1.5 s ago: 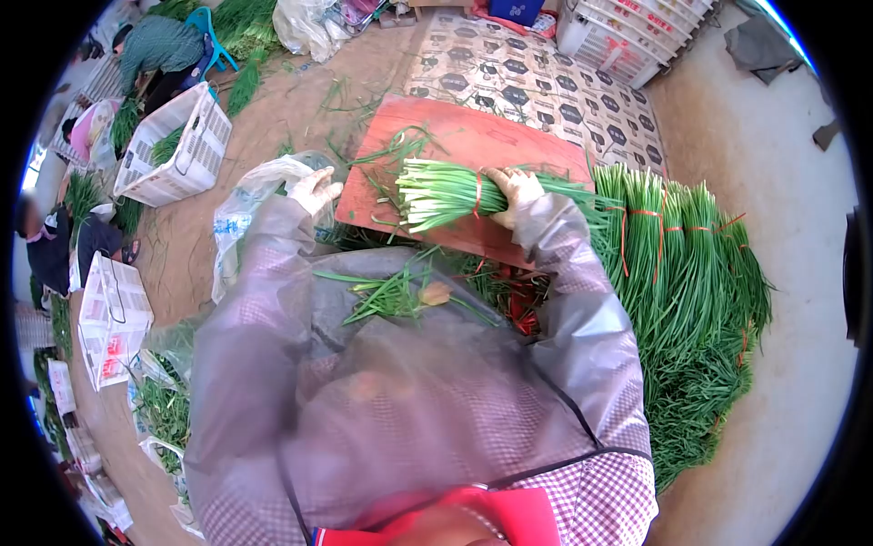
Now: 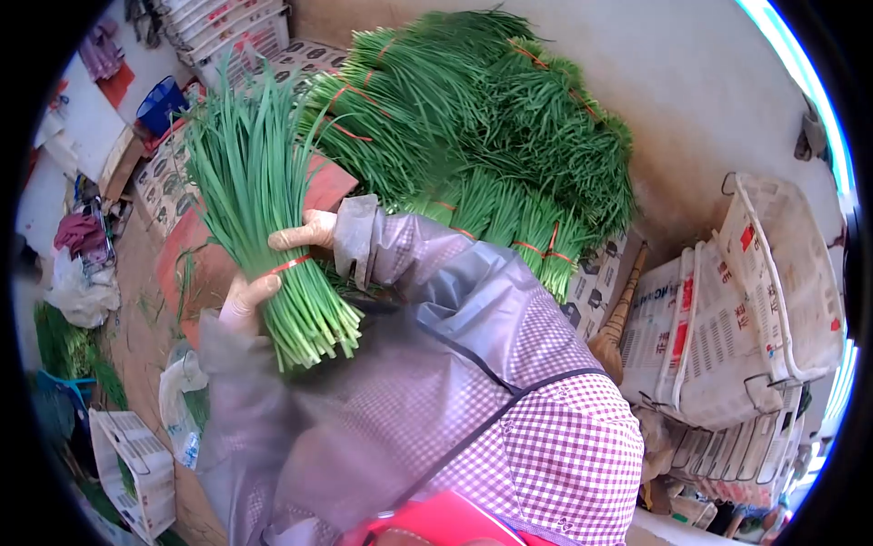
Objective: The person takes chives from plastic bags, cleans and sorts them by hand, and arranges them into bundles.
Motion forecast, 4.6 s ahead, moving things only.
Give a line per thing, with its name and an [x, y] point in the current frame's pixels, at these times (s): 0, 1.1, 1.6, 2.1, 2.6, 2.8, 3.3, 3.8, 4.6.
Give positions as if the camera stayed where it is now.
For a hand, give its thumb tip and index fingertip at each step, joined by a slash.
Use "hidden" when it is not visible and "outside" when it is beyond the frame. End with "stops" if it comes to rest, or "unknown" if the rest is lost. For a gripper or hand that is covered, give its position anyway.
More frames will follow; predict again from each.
chive bundle tied with red string: [266, 225] [529, 160] [531, 177] [521, 183] [529, 188] [529, 188] [529, 188] [529, 188] hidden
red tie string: hidden hidden hidden hidden hidden hidden hidden [284, 212] [244, 215]
left hand: [274, 276]/[287, 239] [212, 273]/[226, 256] [209, 275]/[221, 265] [184, 311]/[196, 299] [184, 401]/[193, 393] [198, 430]/[205, 424] [202, 433]/[210, 427] [204, 438]/[209, 427] [235, 459]/[237, 455]
right hand: [272, 243]/[262, 244] [562, 183]/[573, 154] [545, 197]/[559, 168] [549, 181]/[557, 185] [377, 253]/[383, 259] [383, 284]/[390, 287] [376, 289]/[382, 291] [281, 187]/[288, 197] [220, 252]/[231, 253]

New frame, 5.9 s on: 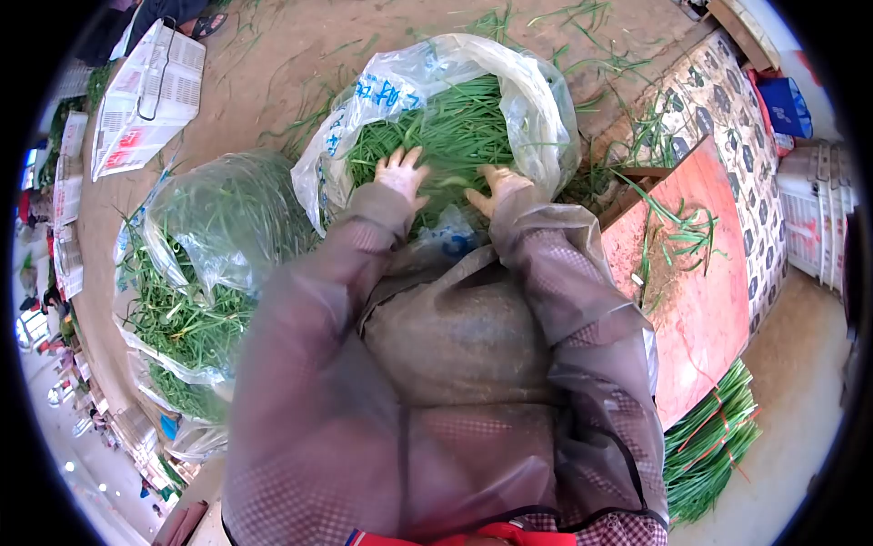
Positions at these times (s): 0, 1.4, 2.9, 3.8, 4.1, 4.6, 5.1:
bunch of loose chives: hidden hidden hidden hidden hidden [437, 145] [414, 129]
left hand: [426, 201]/[428, 169] [307, 129]/[306, 104] [401, 104]/[387, 77] [441, 195]/[435, 159] [417, 176]/[418, 135] [407, 188]/[376, 143] [365, 151]/[352, 116]
right hand: [469, 205]/[482, 175] [428, 185]/[427, 180] [434, 158]/[431, 158] [456, 196]/[452, 188] [451, 180]/[447, 177] [419, 187]/[425, 152] [432, 154]/[422, 160]

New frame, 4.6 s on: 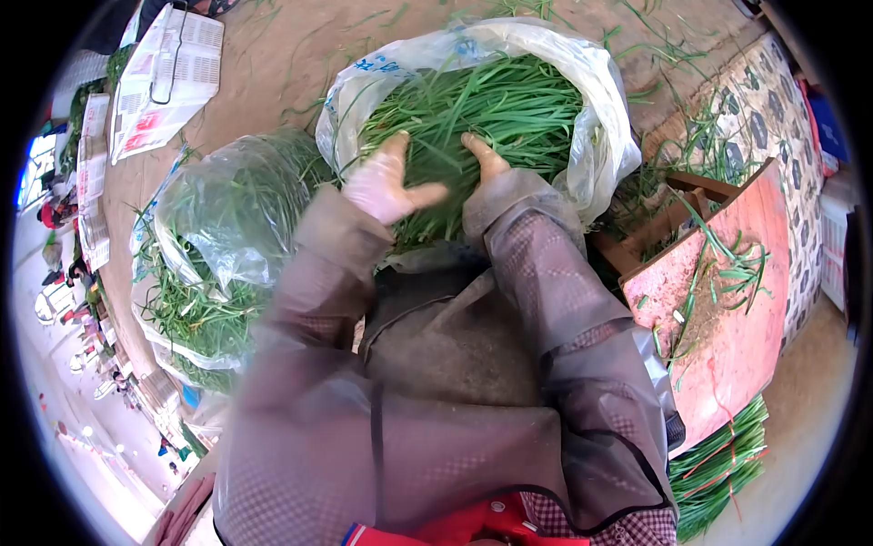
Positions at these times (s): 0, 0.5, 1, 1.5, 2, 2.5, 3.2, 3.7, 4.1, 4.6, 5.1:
bunch of loose chives: [471, 136] [445, 115] [435, 112] [440, 113] [463, 149] [475, 152] [489, 157] [485, 157] [504, 163] [493, 155] [489, 151]
left hand: [434, 188]/[399, 134] [389, 138]/[376, 97] [379, 129]/[378, 94] [431, 169]/[401, 117] [350, 139]/[357, 134] [441, 201]/[432, 181] [365, 166]/[362, 154] [461, 214]/[452, 194] [421, 178]/[434, 179] [445, 182]/[433, 167] [446, 161]/[459, 164]
right hand: [448, 183]/[457, 142] [465, 146]/[454, 150] [432, 151]/[432, 145] [398, 170]/[400, 140] [485, 152]/[463, 149] [500, 158]/[471, 161] [520, 170]/[500, 170] [503, 167]/[470, 177] [528, 182]/[478, 166] [506, 178]/[477, 180] [492, 176]/[467, 178]

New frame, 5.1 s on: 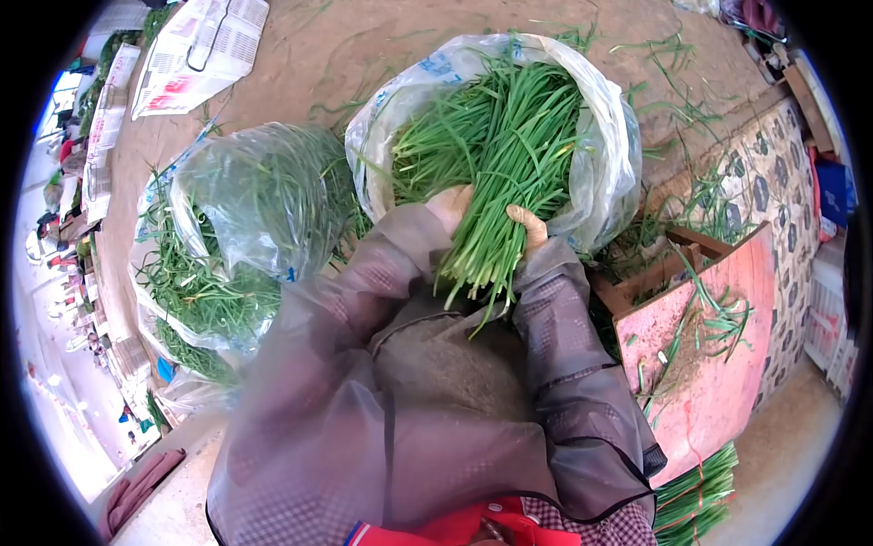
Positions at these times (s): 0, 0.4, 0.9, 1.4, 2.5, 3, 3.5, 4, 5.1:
bunch of loose chives: [511, 184] [519, 191] [521, 190] [539, 191] [665, 272] [604, 476] [596, 536] outside outside
left hand: [469, 186]/[479, 191] [448, 165]/[466, 177] [469, 208]/[475, 202] [454, 175]/[453, 180] [358, 308]/[475, 315] outside/[434, 522] [359, 534]/[367, 525] [333, 383]/[337, 375] outside
right hand: [513, 208]/[489, 206] [541, 225]/[512, 215] [533, 221]/[504, 215] [549, 204]/[527, 204] [653, 342]/[604, 317] [582, 505]/[546, 474] outside/[557, 521] outside/[572, 541] outside

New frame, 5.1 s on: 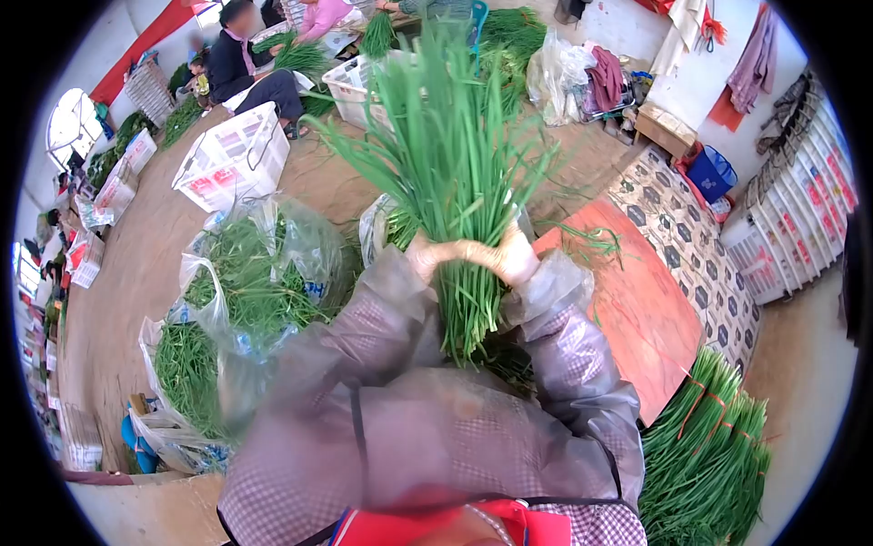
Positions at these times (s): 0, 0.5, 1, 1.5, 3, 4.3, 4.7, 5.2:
bunch of loose chives: [461, 205] [597, 175] [638, 214] [637, 197] [400, 259] [389, 265] stops
left hand: [467, 247]/[468, 206] [603, 213]/[600, 179] [653, 234]/[652, 218] [643, 209]/[632, 203] [340, 221]/[340, 217] [325, 251]/[325, 252] stops
right hand: [460, 245]/[471, 198] [592, 177]/[594, 151] [630, 234]/[634, 201] [626, 211]/[625, 193] [495, 290]/[503, 273] [450, 297]/[450, 298] [518, 303]/[518, 296] [527, 317]/[528, 327]

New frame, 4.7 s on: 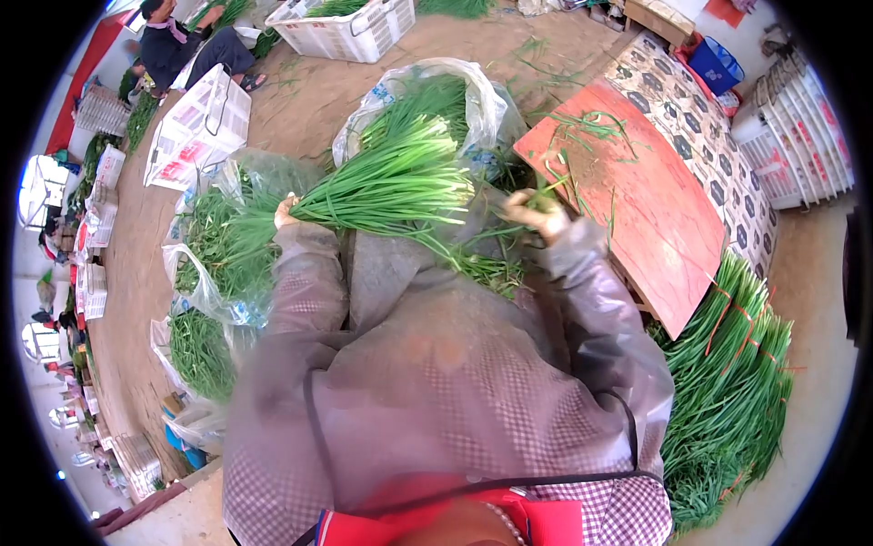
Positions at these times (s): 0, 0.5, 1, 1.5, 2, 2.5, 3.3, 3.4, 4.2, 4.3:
bunch of loose chives: [368, 188] [366, 194] [360, 220] [361, 222] [358, 225] [349, 218] [349, 216] [351, 217] [350, 229] [359, 229]
left hand: [294, 197]/[293, 197] [290, 198]/[288, 198] [271, 201]/[267, 198] [269, 192]/[267, 188] [272, 188]/[270, 182] [272, 179]/[274, 170] [283, 178]/[285, 171] [279, 185]/[282, 176] [258, 202]/[258, 196] [268, 194]/[268, 189]
right hand: [512, 210]/[511, 202] [525, 226]/[528, 238] [460, 238]/[451, 229] [463, 251]/[457, 224] [463, 229]/[459, 213] [538, 244]/[544, 216] [451, 215]/[447, 213] [484, 224]/[481, 220] [521, 226]/[520, 197] [457, 182]/[448, 178]

